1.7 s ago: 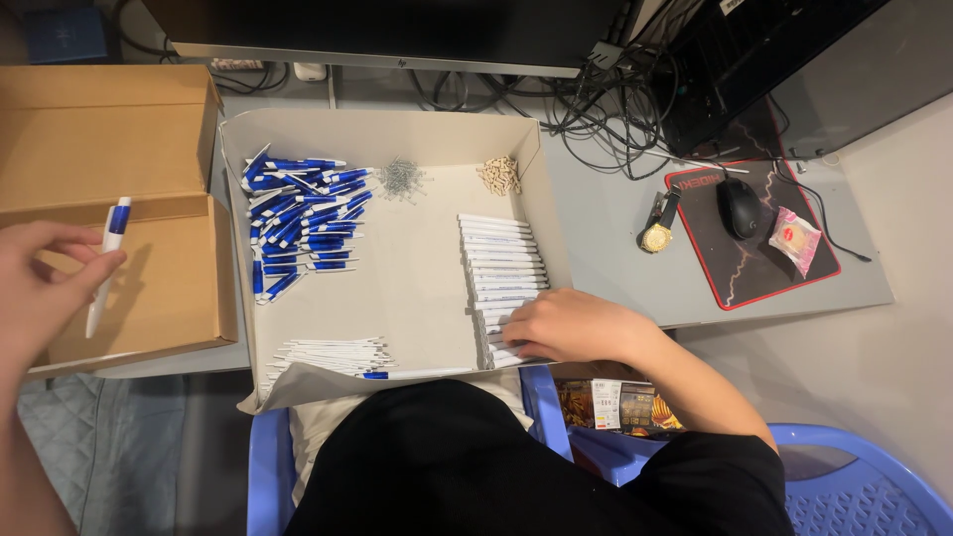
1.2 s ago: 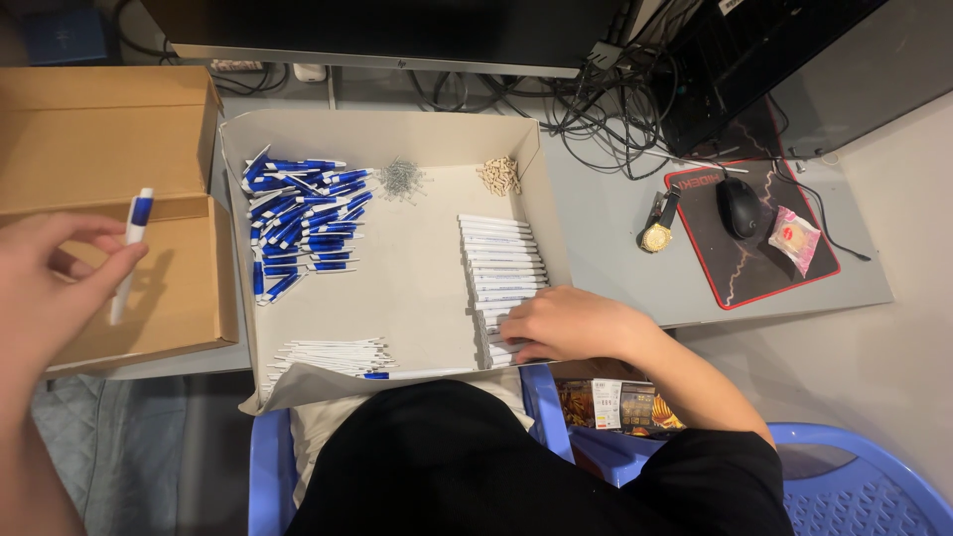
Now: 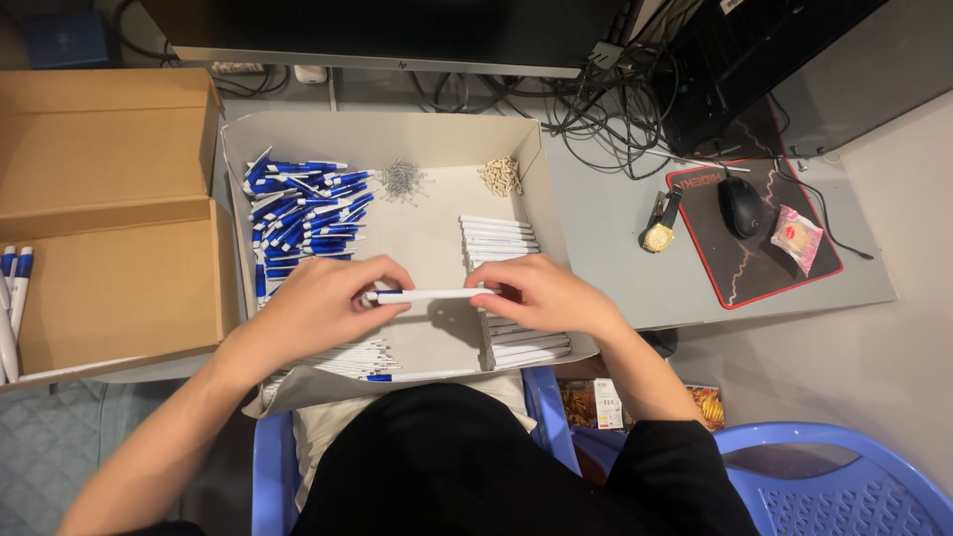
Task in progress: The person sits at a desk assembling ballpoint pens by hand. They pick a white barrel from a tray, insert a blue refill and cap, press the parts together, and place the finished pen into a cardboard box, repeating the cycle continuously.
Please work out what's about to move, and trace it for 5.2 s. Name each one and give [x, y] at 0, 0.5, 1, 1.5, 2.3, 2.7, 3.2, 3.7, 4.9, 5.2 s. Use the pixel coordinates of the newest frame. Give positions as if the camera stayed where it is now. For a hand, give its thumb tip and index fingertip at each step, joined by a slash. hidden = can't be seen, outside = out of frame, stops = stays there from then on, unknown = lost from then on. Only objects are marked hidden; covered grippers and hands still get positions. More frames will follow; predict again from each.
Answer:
blue pen cap with white clip: [387, 298] [399, 313] [404, 306] [405, 305] [401, 309] [403, 309] stops
left hand: [398, 309]/[407, 288] [376, 336]/[391, 309] [385, 321]/[399, 298] [400, 322]/[408, 301] [398, 318]/[408, 308] [399, 316]/[408, 314] [399, 313]/[397, 327] [399, 315]/[395, 331] [401, 315]/[385, 343] [400, 316]/[388, 343]
right hand: [476, 300]/[470, 295] [480, 290]/[480, 304] [485, 301]/[478, 301] [481, 298]/[498, 309] [486, 296]/[501, 324] [484, 299]/[500, 325] [484, 299]/[508, 321] [485, 300]/[519, 323] [485, 301]/[506, 311] [484, 301]/[501, 310]

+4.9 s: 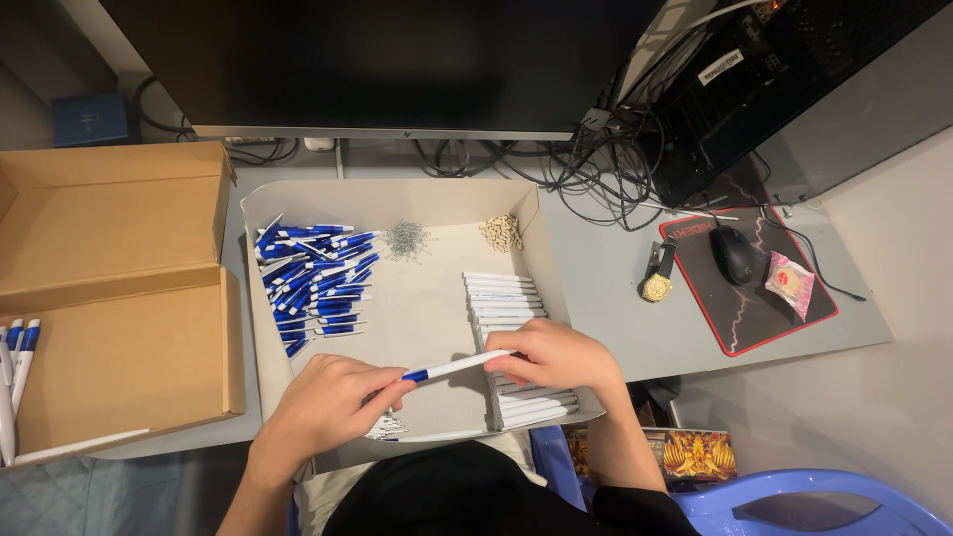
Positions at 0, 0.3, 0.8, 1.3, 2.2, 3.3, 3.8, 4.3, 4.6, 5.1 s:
left hand: [405, 382]/[389, 410] [404, 383]/[391, 410] [404, 383]/[393, 410] [401, 380]/[395, 410] [415, 406]/[418, 385] [412, 393]/[413, 391] [407, 385]/[412, 392] [407, 386]/[426, 361] [412, 393]/[415, 372] [410, 392]/[415, 379]
right hand: [488, 364]/[510, 373] [488, 364]/[505, 372] [489, 365]/[496, 365] [489, 363]/[494, 353] [490, 362]/[498, 376] [490, 365]/[496, 371] [488, 370]/[499, 366] [490, 361]/[498, 362] [490, 358]/[503, 373] [490, 363]/[496, 372]

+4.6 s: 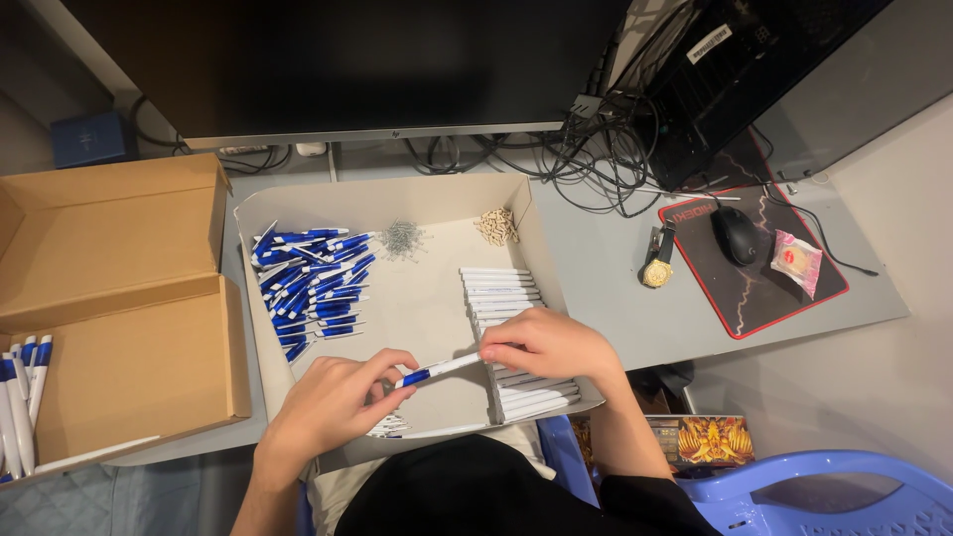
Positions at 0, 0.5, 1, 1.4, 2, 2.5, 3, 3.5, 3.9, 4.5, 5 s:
left hand: [409, 391]/[412, 369] [407, 389]/[412, 376] [408, 388]/[411, 381] [404, 385]/[410, 381] [411, 395]/[416, 363] [408, 390]/[411, 371] [408, 388]/[408, 382] [407, 384]/[406, 390] [409, 392]/[417, 371] [406, 387]/[414, 375] [402, 381]/[407, 390]

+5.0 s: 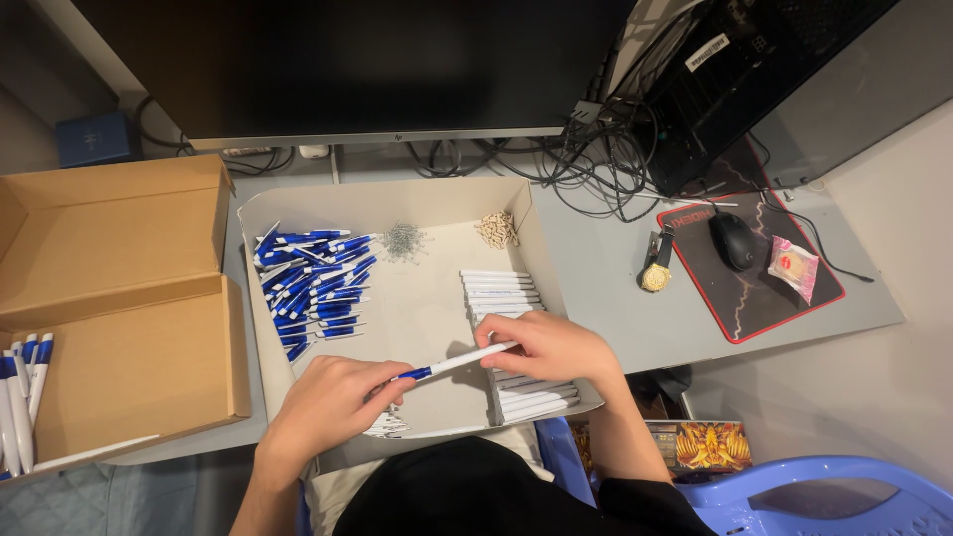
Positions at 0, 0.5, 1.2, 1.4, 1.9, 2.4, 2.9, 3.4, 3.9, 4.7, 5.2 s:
blue pen cap with white clip: [417, 374] [415, 373] [417, 373] [417, 372] [417, 374] [412, 365] [381, 331] [433, 213] [439, 209] [447, 204] [292, 214]
thin white ink refill: hidden hidden hidden hidden hidden hidden [424, 344] [423, 355] [421, 356] [421, 366] [417, 366]
left hand: [404, 380]/[407, 389] [410, 385]/[419, 371] [409, 386]/[413, 371] [408, 385]/[410, 371] [403, 380]/[406, 383] [394, 372]/[400, 370] [364, 349]/[376, 330] [418, 217]/[418, 204] [464, 201]/[474, 204] [418, 198]/[422, 202] [244, 217]/[252, 233]
right hand: [485, 361]/[492, 353] [483, 359]/[493, 352] [486, 354]/[495, 365] [485, 355]/[492, 363] [484, 360]/[492, 353] [485, 357]/[491, 349] [488, 348]/[488, 342] [487, 351]/[489, 346] [485, 351]/[483, 344] [488, 352]/[474, 334] [478, 355]/[485, 349]

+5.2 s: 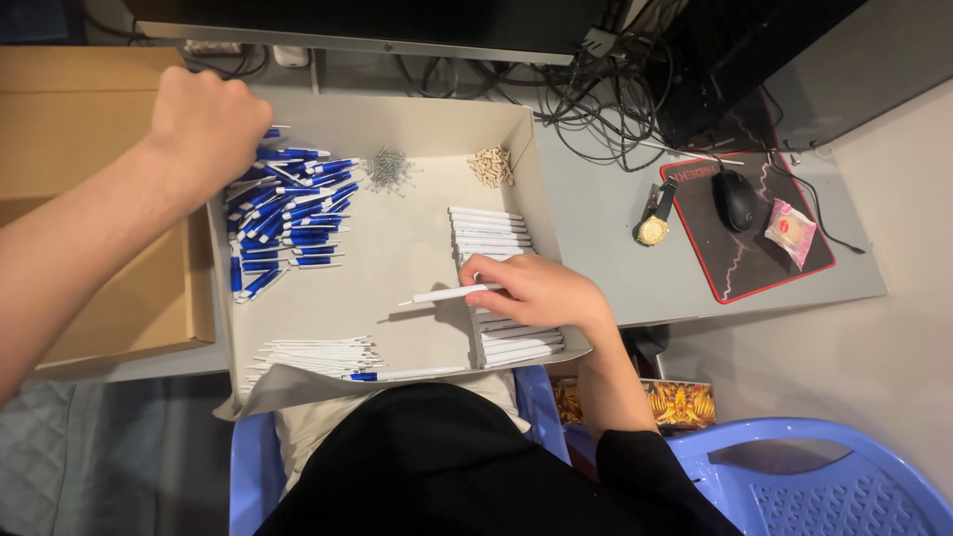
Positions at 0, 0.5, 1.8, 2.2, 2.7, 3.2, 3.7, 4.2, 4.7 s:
white pen barrel: [456, 292] [459, 298] [467, 336] [463, 339] [453, 328] [411, 333] hidden hidden hidden
thin white ink refill: [405, 304] [410, 310] [416, 351] [412, 352] [403, 338] [394, 324] [385, 311] [371, 320] [335, 361]
left hand: [216, 128]/[226, 149] [214, 148]/[225, 160] [380, 429]/[345, 402] [405, 362]/[378, 338] [397, 336]/[375, 345] [361, 331]/[352, 340] [342, 329]/[295, 352] [320, 343]/[296, 340] [283, 354]/[289, 361]
right hand: [470, 296]/[477, 292] [472, 302]/[482, 297] [485, 339]/[481, 335] [483, 345]/[483, 334] [459, 335]/[443, 316] [411, 329]/[407, 324] [437, 290]/[437, 292] [442, 207]/[447, 213] [451, 159]/[415, 157]

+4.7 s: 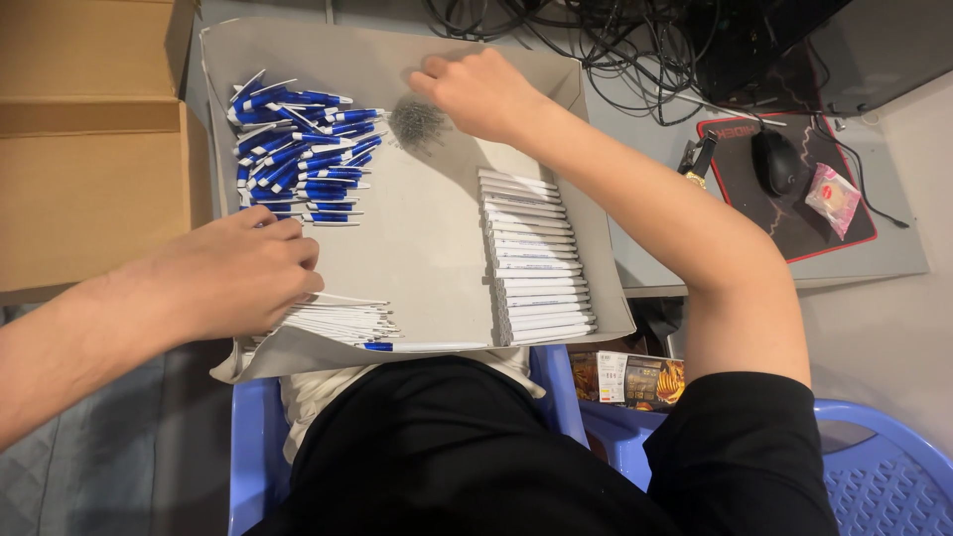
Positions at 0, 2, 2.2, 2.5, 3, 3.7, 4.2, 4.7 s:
white and blue ballpoint pen: hidden hidden hidden hidden [37, 185] [169, 191] [154, 170] [197, 120]
left hand: [284, 286]/[290, 295] [42, 141]/[25, 125] [57, 167]/[37, 149] unknown
right hand: [473, 90]/[433, 85] [511, 254]/[507, 251] [510, 257]/[510, 253] [510, 259]/[510, 252] [506, 257]/[499, 244] [514, 249]/[507, 240] [515, 246]/[504, 240] [507, 237]/[493, 226]

